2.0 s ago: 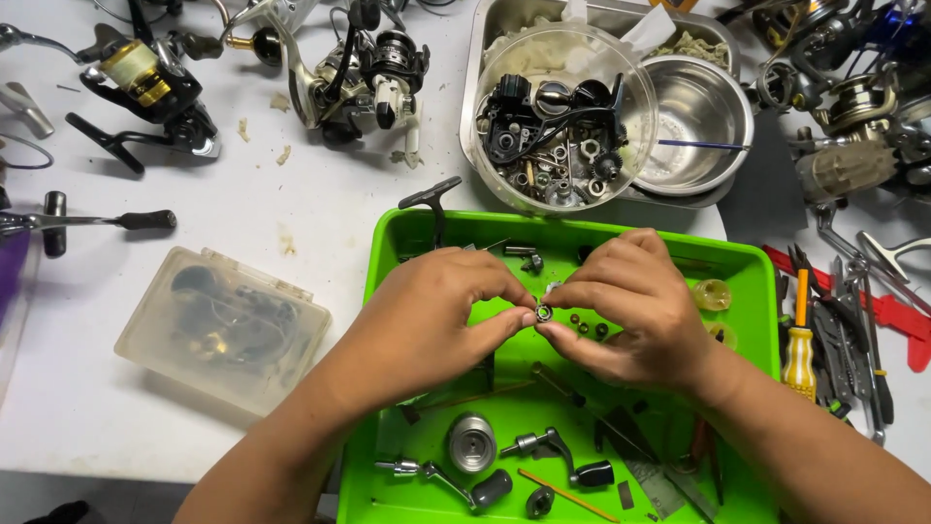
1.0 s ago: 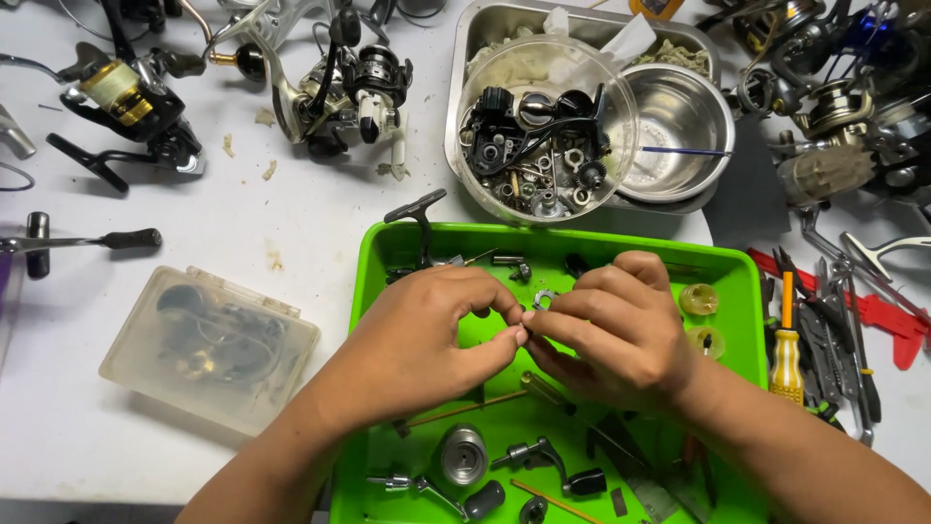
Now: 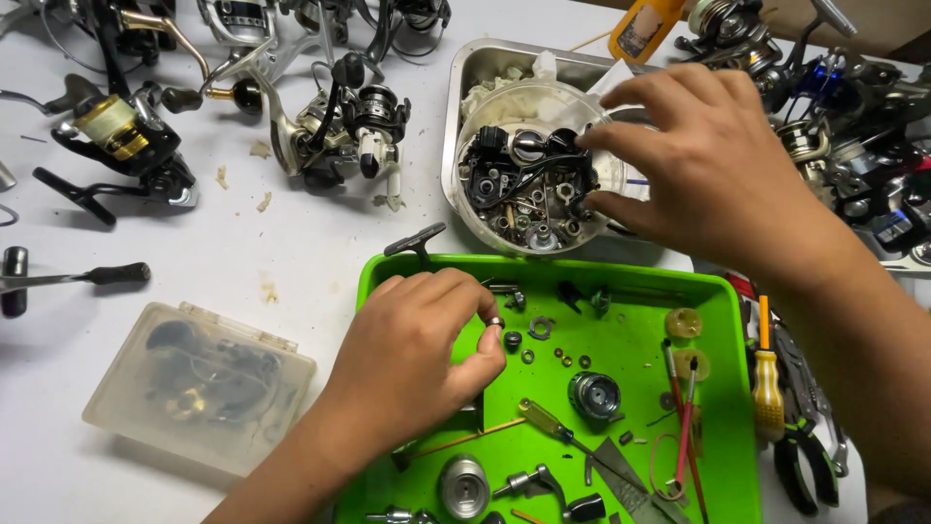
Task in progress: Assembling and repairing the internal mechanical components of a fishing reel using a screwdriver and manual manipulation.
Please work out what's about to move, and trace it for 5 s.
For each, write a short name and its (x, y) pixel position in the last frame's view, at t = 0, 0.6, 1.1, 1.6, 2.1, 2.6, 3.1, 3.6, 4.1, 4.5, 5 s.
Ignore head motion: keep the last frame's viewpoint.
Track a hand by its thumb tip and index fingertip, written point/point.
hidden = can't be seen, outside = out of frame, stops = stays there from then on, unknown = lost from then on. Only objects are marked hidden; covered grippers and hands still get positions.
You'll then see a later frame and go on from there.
small silver ball bearing: (496, 323) (499, 320) (506, 320) (517, 342) (520, 348) stops
round clear plastic tub of reel parts: (535, 167) (533, 166) (540, 168) (568, 214) (561, 235) (560, 238) (561, 236) (561, 239) (559, 242) stops
left hand: (492, 332)/(483, 320) (497, 329)/(492, 311) (501, 329)/(501, 316) (514, 350)/(513, 338) (514, 354)/(514, 339) (514, 355)/(514, 340) (515, 357)/(514, 342) (516, 356)/(515, 344) (513, 360)/(513, 348) stops
right hand: (595, 202)/(593, 140) (588, 189)/(589, 184) (585, 251)/(587, 238) (613, 305)/(613, 289) (653, 290)/(639, 272) (615, 270)/(608, 235) (619, 246)/(624, 204) (628, 244)/(626, 224) (610, 197)/(589, 173) (599, 192)/(603, 194) (614, 202)/(613, 212)

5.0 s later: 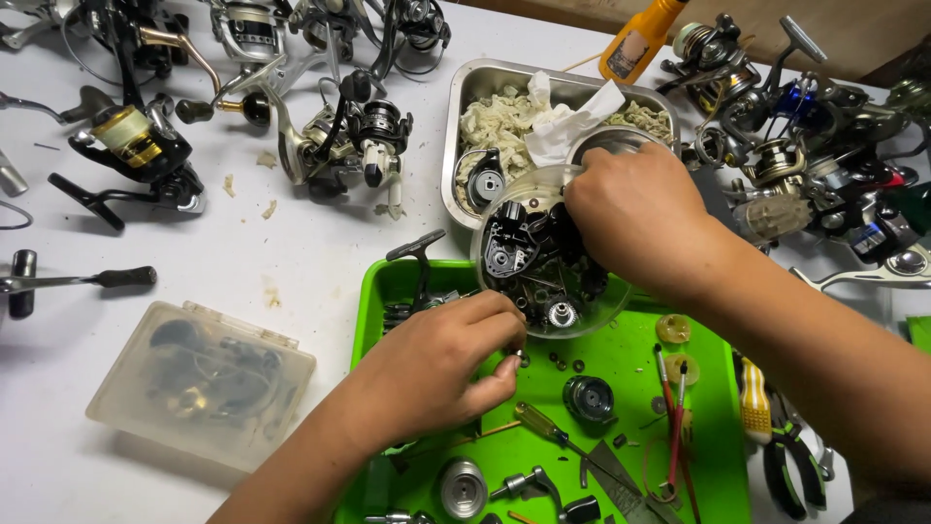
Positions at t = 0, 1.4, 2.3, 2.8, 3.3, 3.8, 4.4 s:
small silver ball bearing: (516, 354) (487, 273) (530, 293) (532, 304) (531, 312) (531, 325) (525, 323)
round clear plastic tub of reel parts: (554, 253) (509, 177) stops
spare silver ball bearing: hidden (568, 185) (537, 292) (542, 310) (538, 316) (552, 293) (543, 304)
left hand: (511, 364)/(508, 351) (484, 285)/(481, 270) (532, 306)/(526, 307) (528, 314)/(528, 300) (532, 328)/(526, 288) (536, 346)/(547, 301) (521, 333)/(541, 299)
right hand: (607, 211)/(606, 220) (576, 195)/(562, 170) (541, 316)/(541, 281) (540, 321)/(542, 297) (533, 325)/(532, 306) (547, 307)/(551, 284) (536, 310)/(543, 293)

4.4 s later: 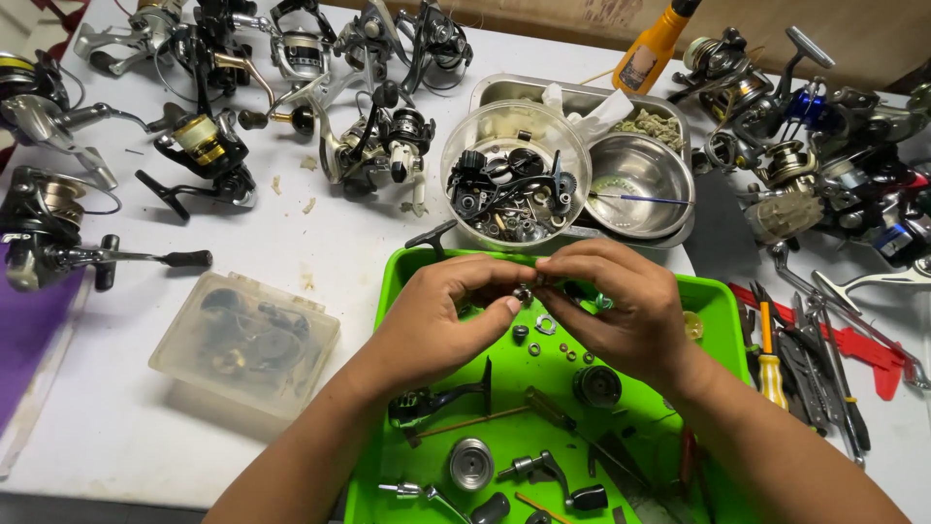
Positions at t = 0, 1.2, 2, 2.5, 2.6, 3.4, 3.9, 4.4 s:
spare silver ball bearing: (540, 278) hidden hidden (535, 295) (535, 296) (556, 283) (557, 302) (536, 316)
black reel body with shaft and T-shaped foot: hidden hidden hidden (451, 297) (450, 295) (452, 302) (478, 310) (501, 305)
left hand: (517, 302)/(538, 273) (519, 306)/(527, 296) (511, 301)/(524, 302) (476, 310)/(465, 266) (463, 315)/(452, 264) (466, 323)/(448, 287) (474, 343)/(492, 284) (489, 335)/(511, 289)
right hand: (534, 285)/(538, 267) (525, 300)/(526, 289) (521, 305)/(518, 284) (534, 295)/(537, 287) (531, 295)/(536, 288) (552, 286)/(558, 270) (551, 319)/(558, 285) (532, 332)/(534, 303)

